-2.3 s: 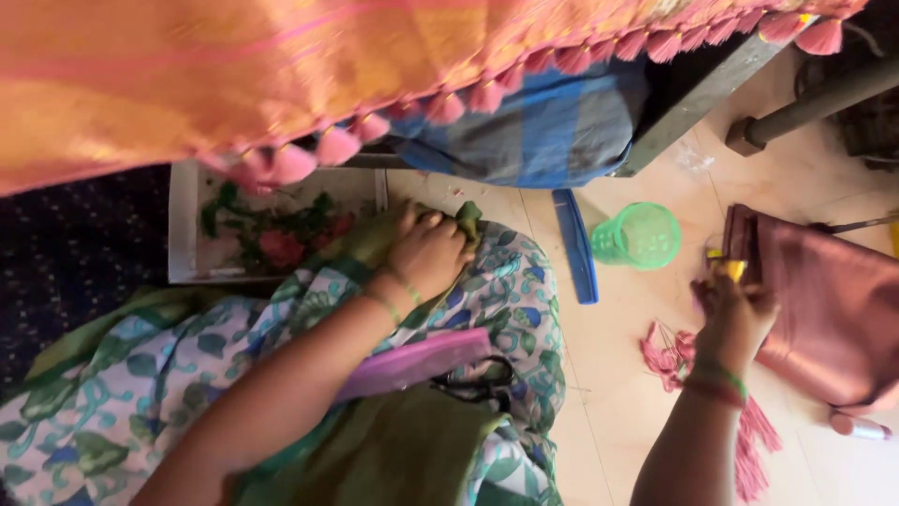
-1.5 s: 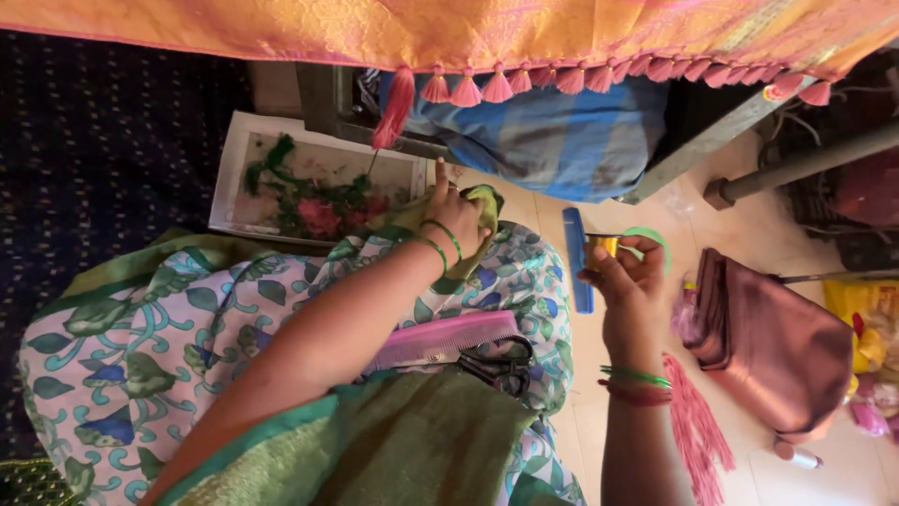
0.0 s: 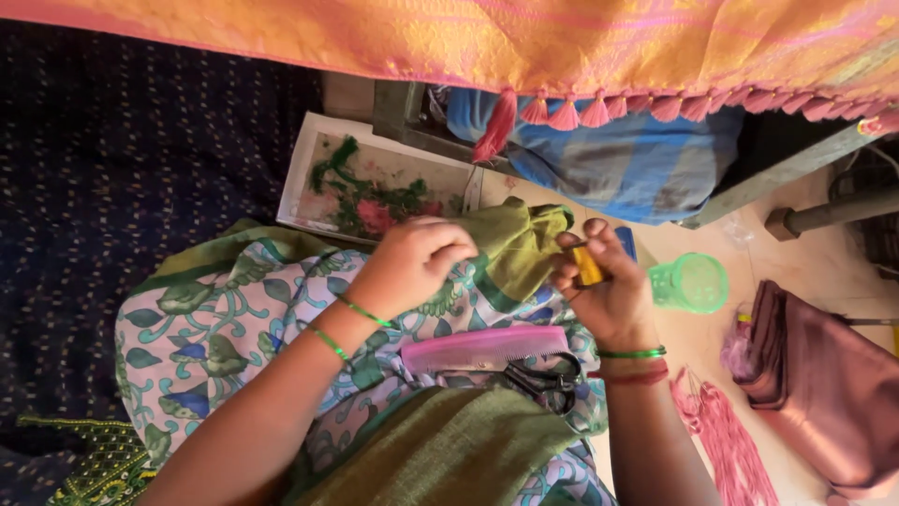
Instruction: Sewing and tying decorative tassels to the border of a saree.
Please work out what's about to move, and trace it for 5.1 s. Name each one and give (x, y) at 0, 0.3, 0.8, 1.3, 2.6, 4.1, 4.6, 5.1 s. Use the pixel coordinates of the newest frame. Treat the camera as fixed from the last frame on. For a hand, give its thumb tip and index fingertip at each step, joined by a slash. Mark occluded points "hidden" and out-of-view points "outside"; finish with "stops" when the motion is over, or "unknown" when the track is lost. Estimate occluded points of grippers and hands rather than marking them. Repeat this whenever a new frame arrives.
gold thread spool: (586, 264) (573, 201) (537, 242) (288, 283) (394, 283) (561, 194) (557, 225) (595, 222)
bundle of gold thread strands: hidden hidden hidden (386, 220) (363, 218) hidden (373, 221) (370, 235)
left hand: (471, 251)/(470, 253) (343, 213)/(350, 216) (315, 222)/(319, 223) (324, 222)/(346, 225) (277, 209)/(282, 209) (357, 270)/(366, 280) (295, 208)/(298, 212) (277, 237)/(279, 232)
right hand: (597, 245)/(594, 233) (585, 177)/(576, 171) (521, 249)/(531, 229) (257, 302)/(257, 268) (365, 297)/(373, 268) (571, 176)/(557, 175) (554, 214)/(561, 197) (593, 208)/(605, 206)

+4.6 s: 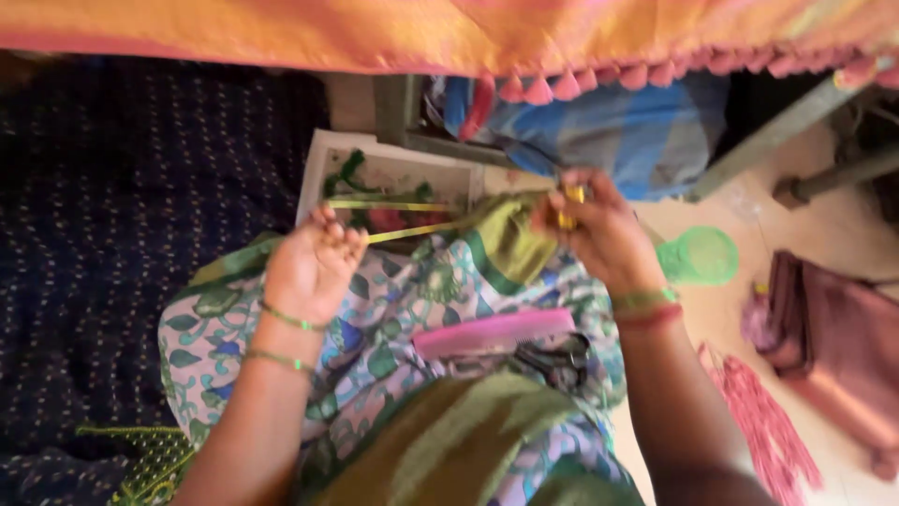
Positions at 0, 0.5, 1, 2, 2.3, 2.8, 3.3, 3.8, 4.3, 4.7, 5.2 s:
gold thread spool: (569, 205) (606, 204) (463, 358) (541, 238) (556, 210) (530, 235) (558, 215) (552, 157) (436, 290) (545, 209) (504, 196)
bundle of gold thread strands: (396, 219) (391, 238) hidden hidden (419, 222) (417, 225) (415, 230) (396, 200) (405, 215) (411, 226) (411, 223)
left hand: (324, 213)/(327, 216) (307, 246)/(308, 242) (508, 285)/(514, 288) (462, 290)/(475, 288) (306, 233)/(310, 234) (445, 290)/(450, 290) (354, 220)/(370, 214) (325, 201)/(324, 201) (462, 220)/(476, 212) (312, 239)/(319, 235) (444, 238)/(472, 232)
right hand: (565, 195)/(570, 179) (602, 191)/(613, 187) (473, 370)/(440, 317) (550, 233)/(524, 174) (557, 190)/(556, 185) (550, 239)/(501, 181) (569, 196)/(565, 179) (553, 150)/(552, 158) (434, 302)/(392, 262) (554, 189)/(553, 186) (512, 179)/(475, 144)

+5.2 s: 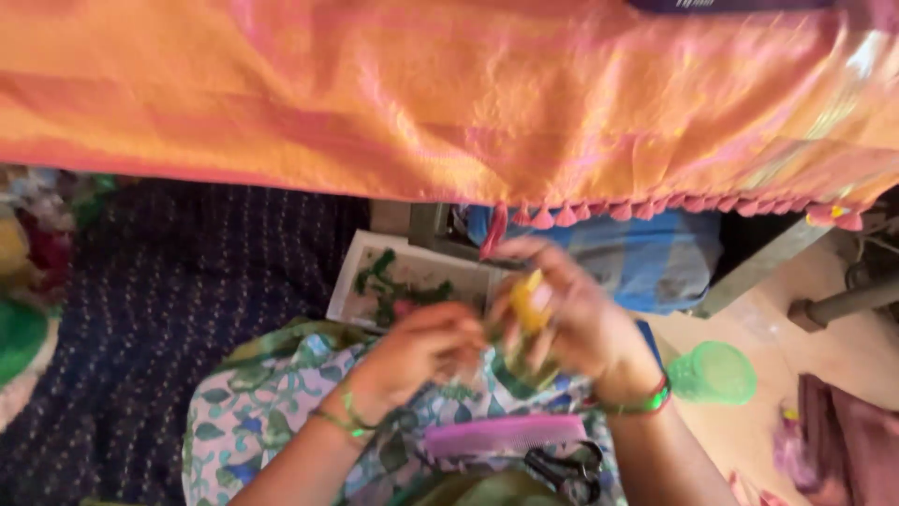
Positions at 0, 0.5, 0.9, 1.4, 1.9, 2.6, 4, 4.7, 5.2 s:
gold thread spool: (530, 301) (555, 302) (565, 250) (479, 379) (570, 304) (571, 266) (570, 303) (570, 305) (548, 281)
left hand: (471, 330)/(497, 326) (388, 278)/(402, 277) (384, 289)/(387, 299) (493, 323)/(506, 318) (351, 304)/(355, 307) (371, 304)/(374, 307) (375, 284)/(383, 293) (349, 302)/(354, 310) (431, 328)/(442, 328)
right hand: (537, 288)/(506, 253) (553, 290)/(545, 267) (567, 240)/(562, 232) (481, 366)/(461, 333) (579, 289)/(574, 281) (577, 257)/(568, 256) (552, 312)/(561, 281) (565, 288)/(564, 285) (535, 295)/(529, 258)

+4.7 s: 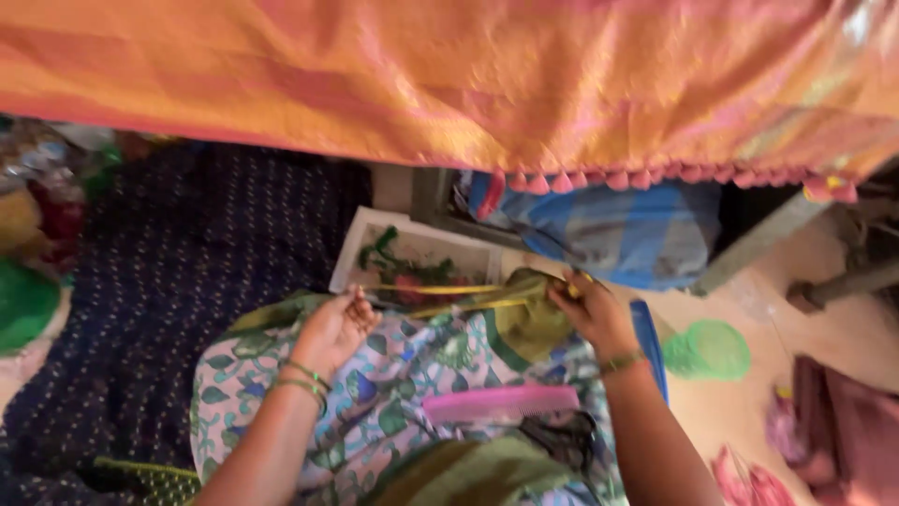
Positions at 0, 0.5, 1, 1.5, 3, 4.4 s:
gold thread spool: (573, 290) (546, 256) (550, 292) (575, 290) (605, 289) (629, 236)
bundle of gold thread strands: (442, 295) (445, 292) (447, 288) (449, 285) (445, 288) (443, 272)
left hand: (348, 283)/(353, 291) (428, 306)/(439, 306) (428, 248)/(442, 246) (351, 281)/(357, 286) (362, 282)/(362, 287) (361, 250)/(363, 256)
right hand: (568, 272)/(568, 269) (532, 270)/(528, 233) (534, 299)/(518, 261) (584, 268)/(582, 266) (612, 269)/(610, 270) (626, 224)/(626, 216)

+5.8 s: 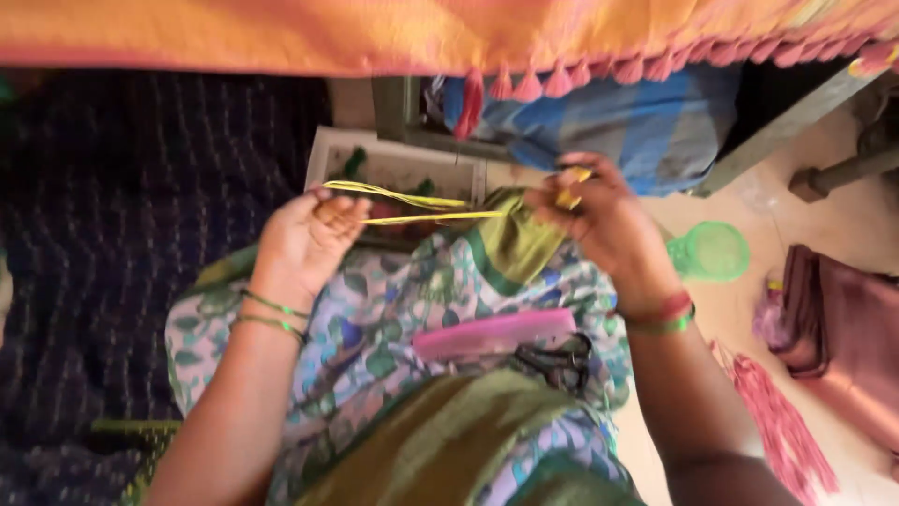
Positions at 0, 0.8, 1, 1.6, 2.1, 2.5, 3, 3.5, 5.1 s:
gold thread spool: (570, 190) (574, 202) (417, 302) (575, 205) (579, 140) (554, 247) (516, 315) (678, 275) hidden
bundle of gold thread strands: (400, 205) (413, 212) (455, 219) (419, 213) (421, 204) (430, 196) (427, 200) (424, 204) (548, 180)
left hand: (315, 194)/(322, 197) (328, 206)/(334, 216) (443, 208)/(458, 223) (329, 196)/(350, 199) (340, 193)/(342, 193) (383, 194)/(384, 217) (475, 327)/(471, 313) (362, 194)/(368, 206) (535, 212)/(527, 212)
right hand: (571, 176)/(568, 161) (577, 194)/(576, 178) (428, 312)/(396, 258) (584, 179)/(584, 164) (580, 127)/(575, 117) (552, 249)/(543, 226) (492, 327)/(490, 311) (665, 281)/(682, 268) (660, 300)/(651, 288)

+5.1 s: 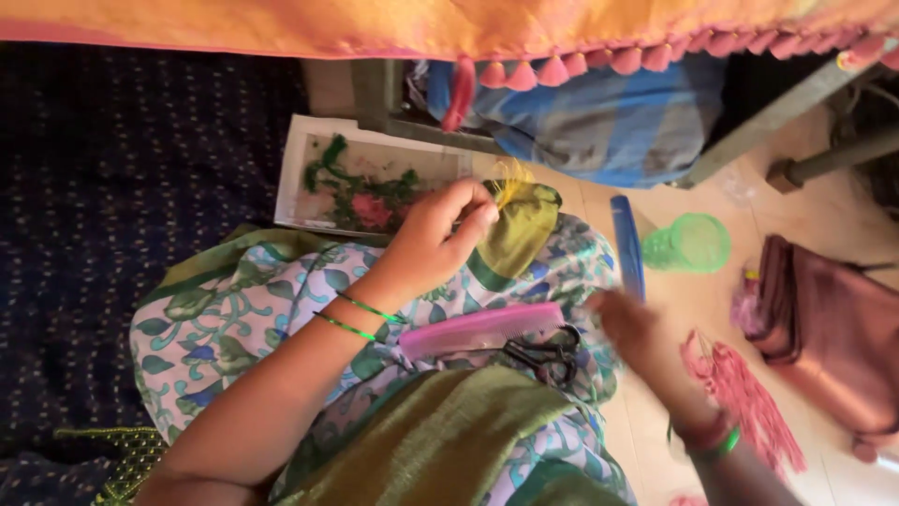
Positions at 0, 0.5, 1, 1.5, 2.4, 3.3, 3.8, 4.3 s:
black-handled scissors: (531, 356) (579, 361) (542, 306) (504, 296) (535, 256) (541, 251) (556, 252) (517, 306)
bundle of gold thread strands: (508, 186) (500, 185) (463, 196) (455, 184) (437, 157) (463, 151) (478, 167) (339, 134)
left hand: (497, 219)/(489, 218) (488, 197)/(482, 201) (453, 206)/(448, 212) (441, 212)/(444, 214) (422, 118)/(435, 127) (457, 116)/(467, 129) (445, 138)/(453, 157) outside
right hand: (626, 299)/(617, 288) (617, 404)/(605, 380) (568, 376)/(559, 369) (515, 351)/(528, 341) (529, 318)/(567, 299) (539, 295)/(552, 299) (553, 292)/(561, 293) (603, 323)/(605, 303)

